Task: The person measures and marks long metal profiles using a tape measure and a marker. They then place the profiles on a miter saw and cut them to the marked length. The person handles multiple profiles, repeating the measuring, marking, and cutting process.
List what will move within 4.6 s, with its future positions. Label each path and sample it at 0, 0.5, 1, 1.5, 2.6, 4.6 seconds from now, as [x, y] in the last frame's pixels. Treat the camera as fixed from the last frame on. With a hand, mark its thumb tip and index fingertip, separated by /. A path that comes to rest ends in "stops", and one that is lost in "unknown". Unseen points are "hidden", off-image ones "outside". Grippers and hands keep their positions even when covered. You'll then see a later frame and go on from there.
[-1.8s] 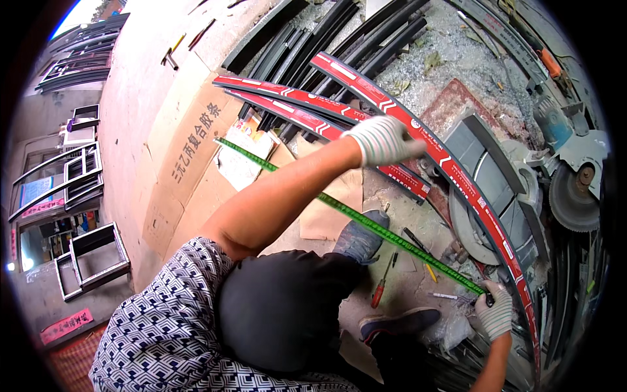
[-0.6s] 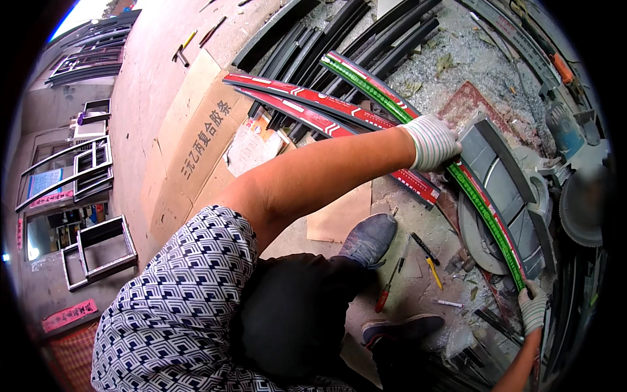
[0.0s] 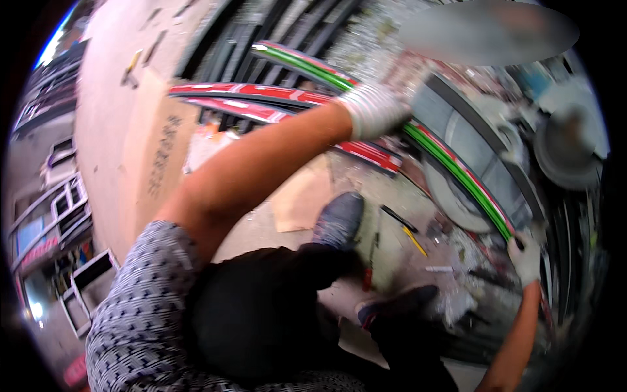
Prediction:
tape measure with black case and green blade: [518, 243] [518, 244] [518, 246] [519, 247] [523, 249] [505, 225]
long metal profile with red film: [421, 133] [436, 152] [437, 156] [435, 154] [434, 154] [415, 137]
left hand: [393, 127]/[400, 118] [386, 124]/[401, 107] [383, 122]/[396, 103] [382, 119]/[398, 99] [376, 111]/[397, 95] [390, 122]/[400, 107]
right hand: [514, 241]/[516, 235] [508, 239]/[515, 237] [508, 238]/[515, 235] [509, 241]/[515, 238] [513, 249]/[515, 239] [497, 219]/[499, 220]

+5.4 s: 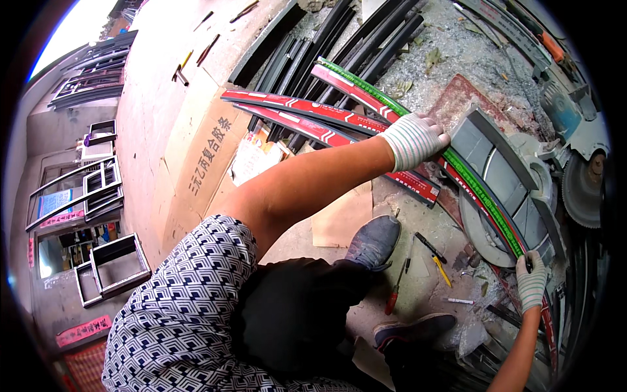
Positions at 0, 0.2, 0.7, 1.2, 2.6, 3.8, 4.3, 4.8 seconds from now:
tape measure with black case and green blade: [528, 264] [529, 263] [527, 264] [526, 263] [522, 251] [508, 228] [511, 229] [511, 232]
long metal profile with red film: [455, 171] [456, 165] [455, 164] [464, 175] [465, 179] [470, 185] [468, 179] [466, 178]
left hand: [433, 154]/[443, 141] [432, 152]/[441, 141] [432, 151]/[439, 140] [424, 142]/[436, 131] [413, 137]/[427, 120] [428, 163]/[459, 142] [465, 232]/[495, 208] [467, 235]/[497, 206]
right hand: [523, 258]/[525, 259] [523, 258]/[525, 258] [521, 260]/[524, 259] [518, 257]/[524, 256] [516, 245]/[523, 243] [505, 226]/[511, 224] stops

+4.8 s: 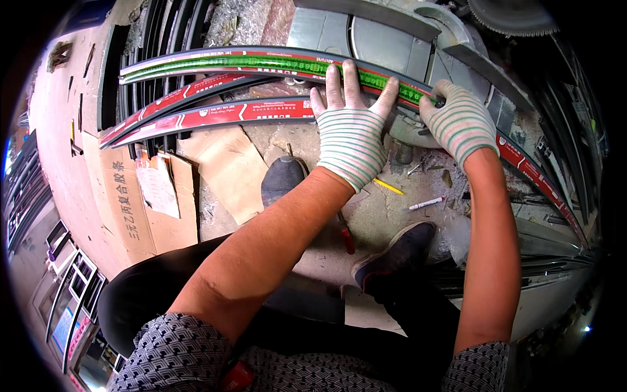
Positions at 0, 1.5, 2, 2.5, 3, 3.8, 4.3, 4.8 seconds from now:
tape measure with black case and green blade: [437, 101] [440, 102] [442, 104] [446, 104] [451, 108] [450, 112] [446, 111] [444, 114]
long metal profile with red film: [341, 71] [345, 72] [345, 72] [340, 69] [304, 62] [308, 60] [332, 67] [336, 66]
left hand: [380, 131]/[396, 79] [388, 118]/[398, 71] [388, 117]/[398, 72] [388, 103]/[396, 72] [388, 99]/[396, 78] [389, 107]/[396, 77] [390, 115]/[399, 80] [390, 125]/[400, 84]
right hand: [426, 97]/[439, 95] [426, 99]/[448, 88] [427, 104]/[441, 83] [430, 104]/[437, 83] [441, 108]/[439, 87] [440, 113]/[441, 92] [432, 114]/[437, 92] [431, 115]/[437, 95]

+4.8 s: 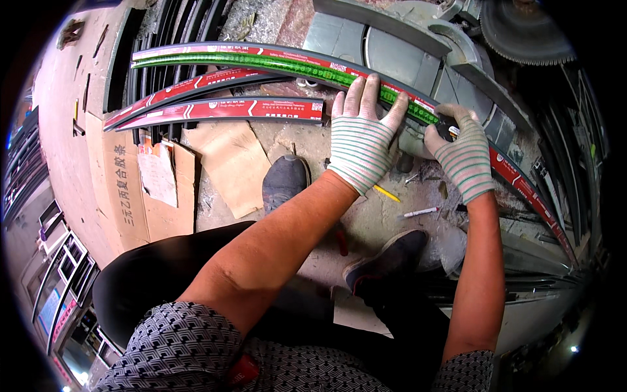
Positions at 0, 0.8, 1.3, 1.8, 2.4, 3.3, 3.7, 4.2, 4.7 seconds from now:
tape measure with black case and green blade: [447, 128] [444, 141] [425, 147] [421, 145] [426, 145] [423, 134] [423, 132] [423, 135] [425, 148]
white marker with red end: [420, 213] [420, 213] [420, 213] [418, 207] [457, 182] [422, 148] [417, 148] [420, 146] [430, 113]
left hand: [393, 134]/[408, 96] [392, 140]/[407, 93] [390, 139]/[407, 94] [389, 138]/[405, 93] [394, 141]/[405, 94] [400, 146]/[405, 96] [400, 148]/[407, 94] [394, 148]/[409, 95] [395, 147]/[407, 95]
right hand: [434, 128]/[441, 110] [429, 131]/[453, 111] [431, 199]/[434, 201] [418, 201]/[421, 208] [463, 175]/[458, 177] [414, 145]/[415, 145] [413, 150]/[411, 146] [422, 139]/[422, 147] [442, 104]/[441, 98]

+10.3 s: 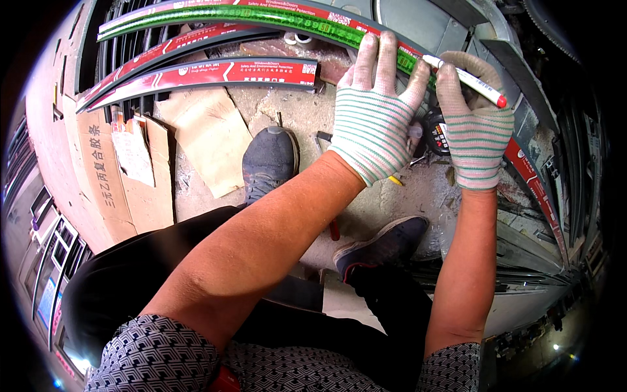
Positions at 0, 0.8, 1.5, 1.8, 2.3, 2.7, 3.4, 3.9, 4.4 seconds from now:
tape measure with black case and green blade: [437, 134] [438, 134] [438, 133] [442, 132] [444, 127] [449, 114] [445, 128] [443, 123] [451, 101]
white marker with red end: [465, 78] [467, 78] [470, 77] [484, 99] [474, 173] [451, 143] [474, 188] hidden hidden
left hand: [405, 125]/[427, 64] [409, 127]/[426, 65] [407, 125]/[429, 64] [408, 124]/[428, 64] [406, 120]/[425, 62] [413, 121]/[423, 61] [404, 119]/[422, 59] [404, 116]/[420, 57] [408, 111]/[418, 56]
right hand: [443, 68]/[445, 60] [447, 67]/[446, 59] [449, 67]/[450, 57] [465, 85]/[468, 75] [462, 160]/[466, 150] [432, 134]/[430, 129] [476, 173]/[463, 179] [442, 139]/[487, 129] [429, 105]/[450, 91]

